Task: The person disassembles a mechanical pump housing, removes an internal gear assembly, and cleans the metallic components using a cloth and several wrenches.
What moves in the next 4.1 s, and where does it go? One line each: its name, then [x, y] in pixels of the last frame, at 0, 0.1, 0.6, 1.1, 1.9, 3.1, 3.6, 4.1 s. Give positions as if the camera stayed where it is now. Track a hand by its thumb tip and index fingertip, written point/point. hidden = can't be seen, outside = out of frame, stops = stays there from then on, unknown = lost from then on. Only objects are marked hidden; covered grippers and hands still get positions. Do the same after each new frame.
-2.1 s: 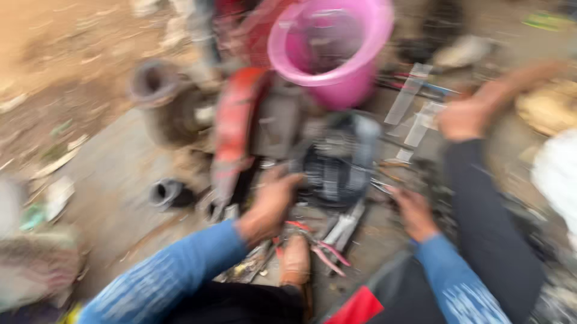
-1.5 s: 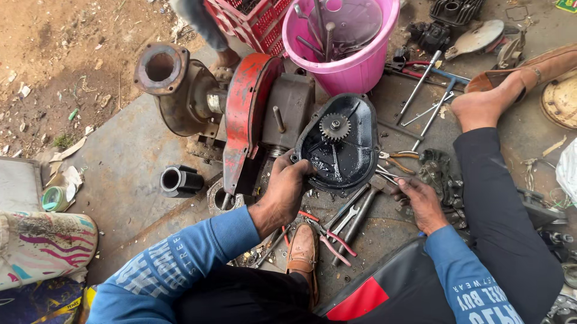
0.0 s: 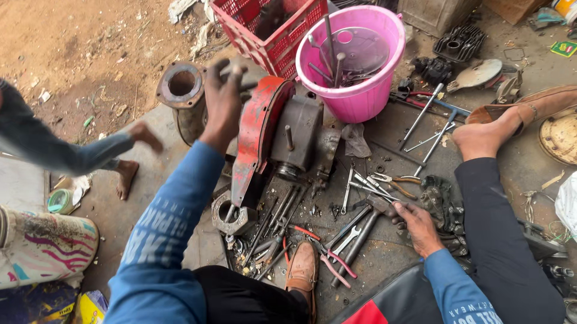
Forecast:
olive patterned cloth: [444, 209] [444, 209] [444, 209] [451, 206] [459, 216] [479, 195] stops
left hand: [236, 68]/[227, 61] [240, 90]/[232, 81] [267, 157]/[259, 143] [291, 210]/[300, 197] [435, 238]/[425, 209] [438, 215]/[432, 214] [443, 218]/[439, 216] [437, 223]/[433, 218]
right hand: [398, 205]/[392, 207] [396, 206]/[390, 208] [399, 205]/[400, 199] [437, 220]/[447, 205] [456, 217]/[463, 212] [484, 192]/[487, 190] [487, 191]/[491, 198] [489, 197]/[486, 188]

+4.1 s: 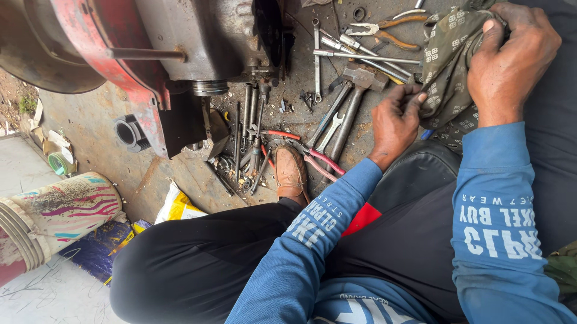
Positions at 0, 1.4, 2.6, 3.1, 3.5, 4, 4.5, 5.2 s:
olive patterned cloth: [448, 70] [463, 87] [457, 17] [452, 22] [436, 37] [420, 73] [424, 64] [424, 64]
left hand: [420, 97]/[416, 89] [162, 138]/[128, 131] [162, 145]/[138, 148] [166, 145]/[139, 148] [164, 142]/[141, 144] [168, 144]/[142, 143] [174, 140]/[145, 146] [180, 135]/[150, 142]
right hand: [497, 32]/[493, 18] [392, 64]/[417, 53] [402, 78]/[427, 55] [403, 76]/[425, 51] [406, 77]/[427, 53] [414, 71]/[431, 50] [389, 67]/[404, 41] [380, 66]/[388, 48]

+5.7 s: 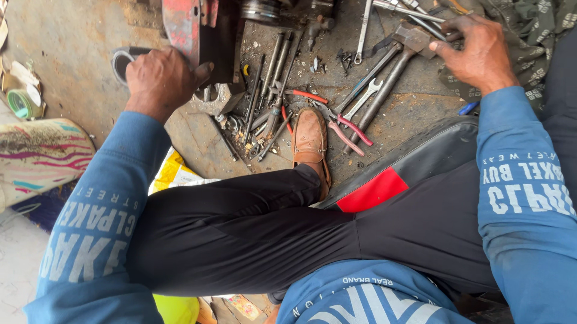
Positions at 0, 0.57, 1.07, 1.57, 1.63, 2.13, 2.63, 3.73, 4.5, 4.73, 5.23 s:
left hand: [210, 68]/[171, 69] [216, 66]/[175, 66] [219, 63]/[178, 62] [221, 64]/[182, 67] [222, 64]/[182, 65] [231, 67]/[203, 66] [227, 68]/[221, 67] [453, 214]/[450, 206] [534, 162]/[533, 154] [478, 168]/[481, 160] [291, 138]/[301, 126]
right hand: [438, 47]/[450, 31] [442, 42]/[454, 27] [444, 44]/[455, 29] [446, 44]/[456, 29] [446, 44]/[457, 29] [449, 50]/[461, 36] [469, 60]/[476, 41] [492, 210]/[498, 202] [534, 214]/[540, 205] outside outside

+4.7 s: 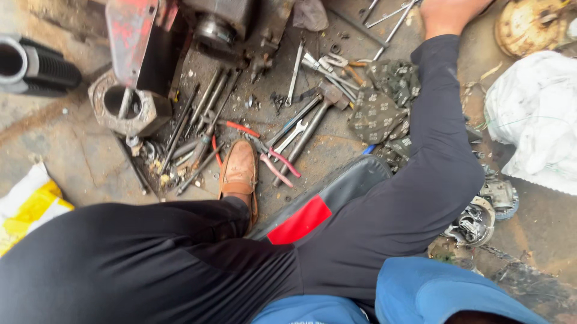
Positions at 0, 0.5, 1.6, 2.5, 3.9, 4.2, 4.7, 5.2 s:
silver open-end wrench: [289, 139] [289, 139] [289, 139] [289, 139] [263, 35] [258, 37] [260, 33] [265, 34]
left hand: [376, 100]/[376, 99] outside outside [154, 102]/[142, 87] outside outside outside outside
right hand: [433, 171]/[438, 164] [467, 62]/[475, 52] [333, 75]/[342, 62] [293, 108]/[287, 108] [279, 68]/[281, 57] stops

